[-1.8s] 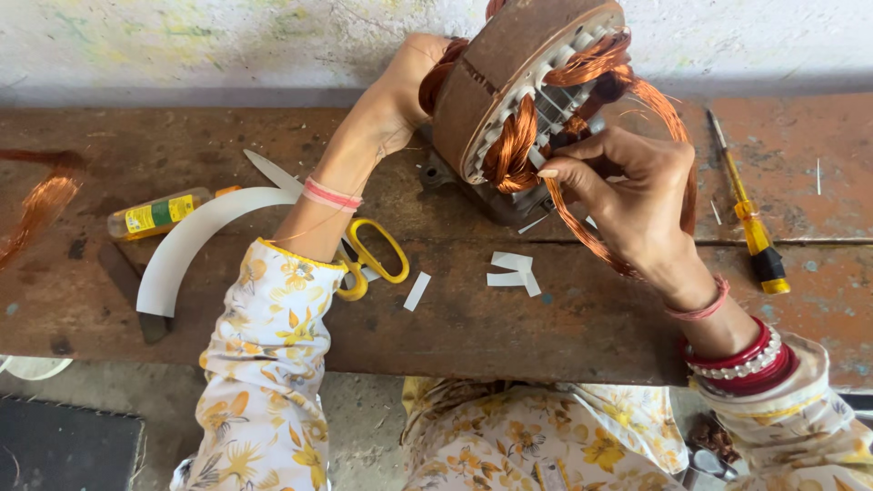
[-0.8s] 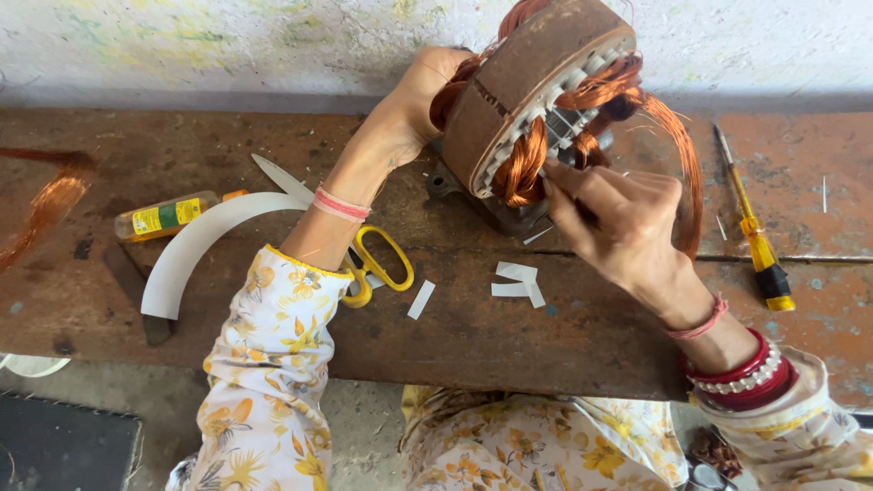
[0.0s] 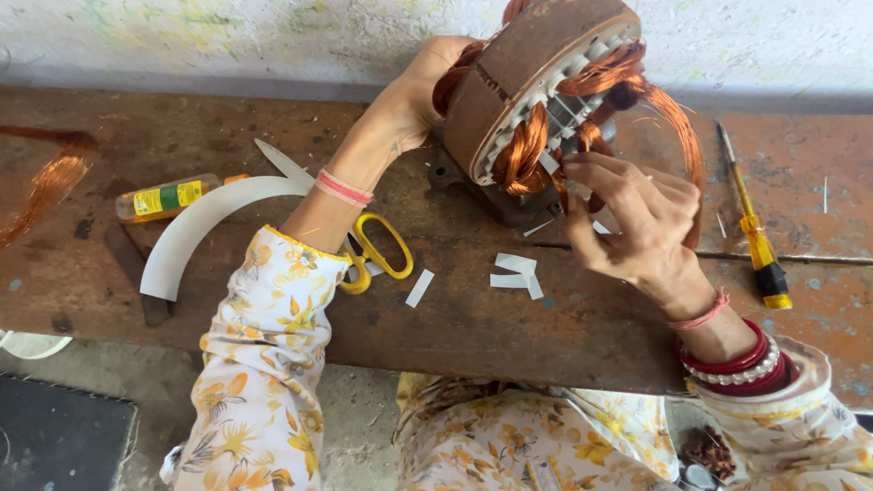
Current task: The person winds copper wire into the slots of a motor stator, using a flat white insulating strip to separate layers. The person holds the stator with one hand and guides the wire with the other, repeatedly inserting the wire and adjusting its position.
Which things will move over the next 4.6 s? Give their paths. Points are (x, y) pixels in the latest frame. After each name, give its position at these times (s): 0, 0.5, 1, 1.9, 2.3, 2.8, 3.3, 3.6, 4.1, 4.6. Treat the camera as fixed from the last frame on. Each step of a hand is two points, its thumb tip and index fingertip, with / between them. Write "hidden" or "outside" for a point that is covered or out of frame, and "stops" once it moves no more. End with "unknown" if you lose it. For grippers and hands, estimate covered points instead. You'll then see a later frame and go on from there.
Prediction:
loose copper wire coil: (675, 177) (675, 175) (674, 175) (690, 168) (698, 167) (695, 169) (700, 177) (705, 176) (702, 175) (676, 207)
left hand: (506, 105)/(520, 70) (505, 109)/(514, 69) (490, 81)/(494, 72) (465, 56)/(488, 61) (482, 51)/(500, 45) (522, 51)/(527, 15) (505, 71)/(484, 63) (511, 48)/(514, 16) (490, 74)/(510, 34) (511, 59)/(531, 40)
right hand: (578, 187)/(580, 170) (564, 184)/(576, 162) (560, 183)/(569, 170) (571, 188)/(573, 172) (572, 186)/(572, 172) (573, 181)/(578, 164) (575, 182)/(579, 165) (579, 186)/(581, 167) (581, 184)/(583, 172) (607, 105)/(594, 98)

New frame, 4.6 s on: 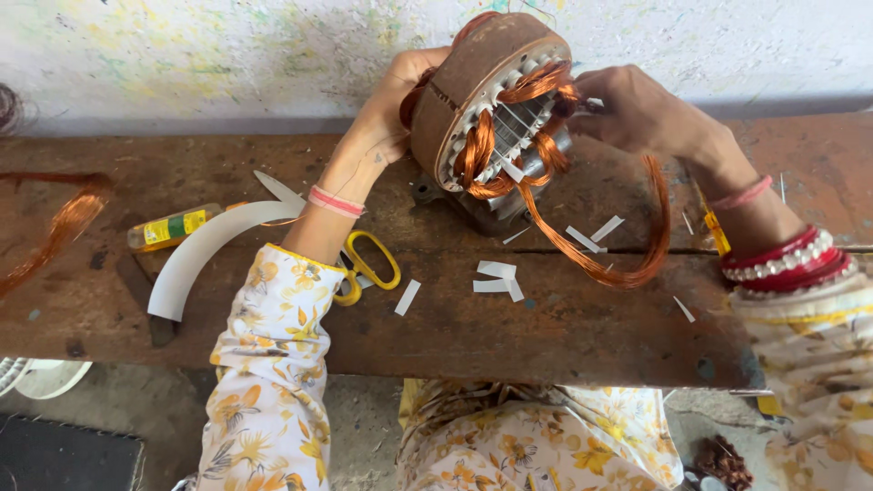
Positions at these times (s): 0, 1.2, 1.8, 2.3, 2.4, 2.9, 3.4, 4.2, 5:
loose copper wire coil: (628, 211) (649, 225) (646, 272) (616, 236) (616, 236) (613, 249) (622, 298) (620, 300) (627, 307)
left hand: (468, 86)/(486, 69) (467, 86)/(475, 54) (462, 94)/(476, 51) (464, 91)/(480, 55) (467, 91)/(476, 48) (361, 262)/(355, 263) (602, 205)/(606, 180) (654, 223)/(663, 204) (693, 269)/(683, 265)
right hand: (564, 124)/(553, 119) (676, 97)/(670, 92) (687, 212)/(670, 200) (678, 174)/(709, 88) (712, 150)/(709, 98) (550, 196)/(569, 188) (626, 223)/(631, 217) (786, 222)/(757, 272) (750, 294)/(728, 321)

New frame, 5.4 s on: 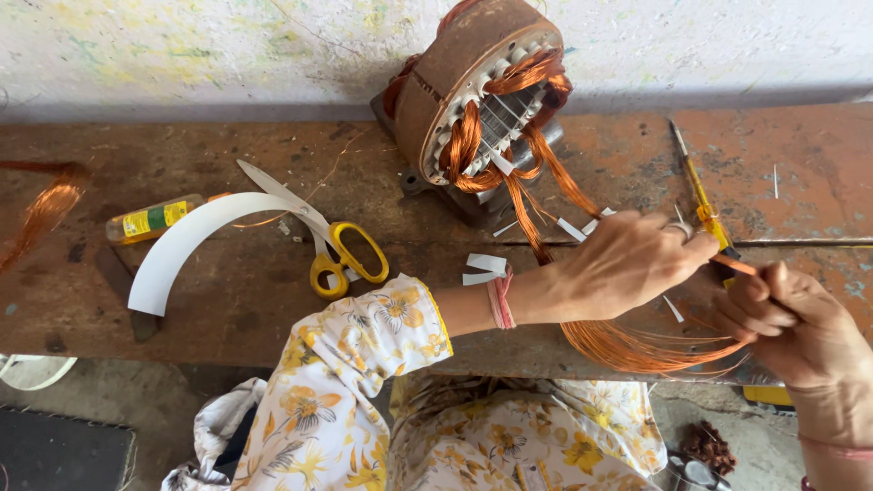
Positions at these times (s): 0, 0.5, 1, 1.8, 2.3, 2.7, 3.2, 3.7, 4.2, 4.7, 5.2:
loose copper wire coil: (634, 289) (643, 276) (604, 291) (641, 280) (638, 273) (619, 274) (617, 282) (606, 272) (603, 284) (605, 284) (602, 276)
left hand: (701, 251)/(699, 238) (639, 402)/(614, 320) (649, 426)/(636, 409) (553, 176)/(551, 147) (547, 154)/(537, 144) (397, 211)/(405, 211) (445, 113)/(446, 104) (459, 101)/(454, 92) (443, 98)/(456, 85) (441, 108)/(452, 85) (435, 144)/(442, 87)
right hand: (781, 268)/(762, 300) (801, 249)/(793, 279) (758, 207)/(739, 196) (579, 163)/(571, 151) (589, 174)/(582, 171) (566, 178)/(574, 157) (514, 174)/(517, 156) (505, 164)/(517, 153) (522, 158)/(511, 144) (510, 163)/(508, 154) (514, 159)/(507, 150)

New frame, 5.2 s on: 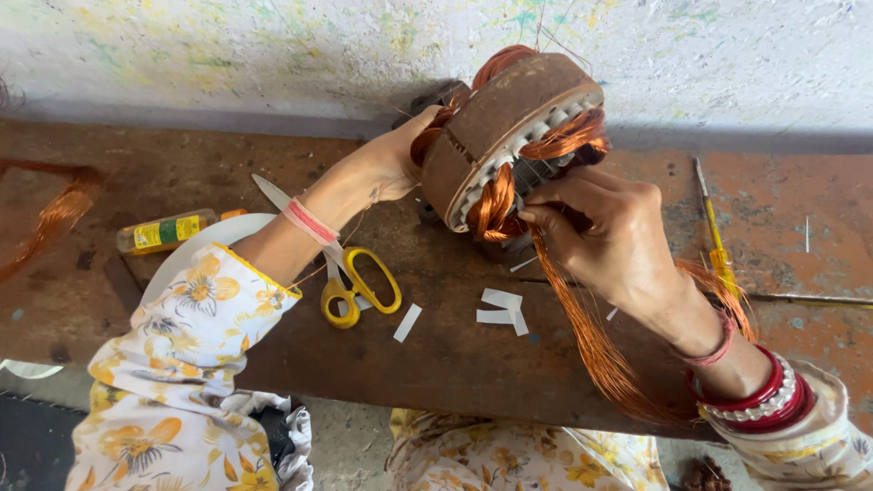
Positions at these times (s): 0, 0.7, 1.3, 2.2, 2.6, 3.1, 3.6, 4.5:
rusty round motor stator: (513, 139) (520, 125) (526, 124) (526, 122) (520, 121) (517, 116) (516, 122) (510, 127)
left hand: (455, 174)/(466, 114) (477, 148)/(492, 113) (470, 152)/(469, 109) (467, 141)/(469, 113) (468, 150)/(478, 138) (465, 137)/(473, 123) (470, 143)/(470, 114) (471, 136)/(477, 120)
right hand: (541, 209)/(535, 200) (592, 195)/(560, 197) (544, 213)/(545, 211) (530, 201)/(549, 190) (527, 197)/(557, 188) (525, 242)/(561, 193) (549, 220)/(557, 202) (553, 217)/(577, 166)

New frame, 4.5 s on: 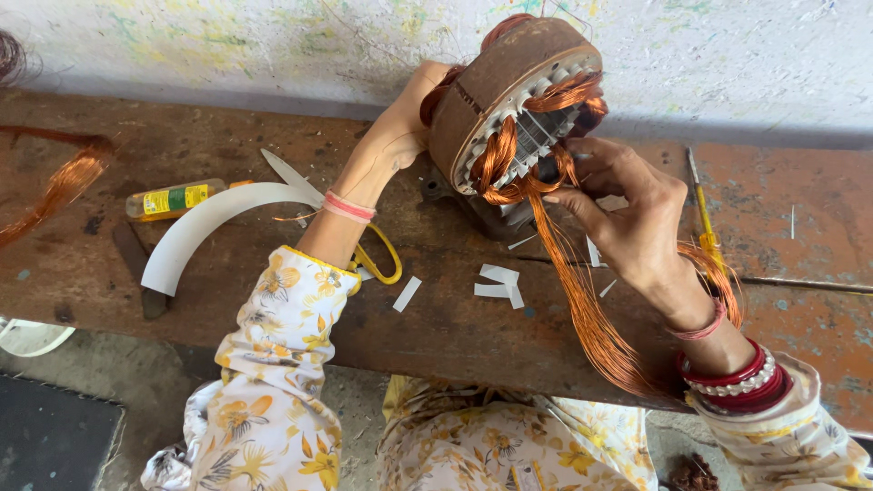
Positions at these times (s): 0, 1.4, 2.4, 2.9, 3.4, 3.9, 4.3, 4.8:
loose copper wire coil: (617, 316) (608, 324) (616, 302) (618, 297) (614, 298) (615, 296) (615, 301) (610, 301)
left hand: (477, 119)/(483, 103) (553, 270)/(560, 239) (547, 178)/(540, 172) (545, 192)/(534, 174) (547, 201)/(537, 174) (540, 203)/(533, 172) (533, 191)/(525, 179) (528, 205)/(537, 183)
right hand: (554, 194)/(578, 143) (557, 191)/(551, 169) (576, 165)/(560, 152) (552, 175)/(557, 160) (545, 184)/(553, 166) stops

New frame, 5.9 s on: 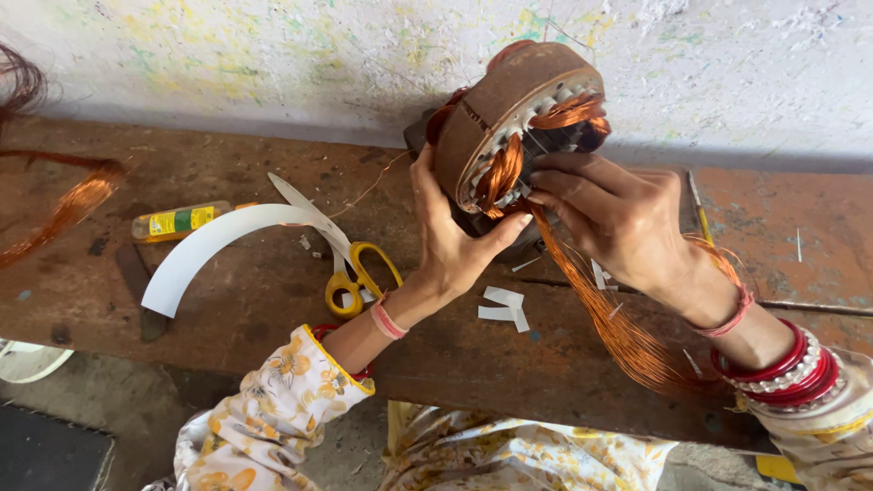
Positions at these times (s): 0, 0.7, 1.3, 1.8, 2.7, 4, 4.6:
left hand: (522, 216)/(440, 135) (521, 211)/(468, 146) (521, 213)/(472, 151) (518, 213)/(459, 138) (534, 215)/(531, 205) (370, 122)/(392, 116) (462, 172)/(467, 113)
right hand: (545, 199)/(542, 181) (578, 188)/(543, 183) (547, 190)/(539, 187) (549, 185)/(541, 187) (582, 160)/(562, 174) (547, 218)/(548, 195) (532, 210)/(531, 193)

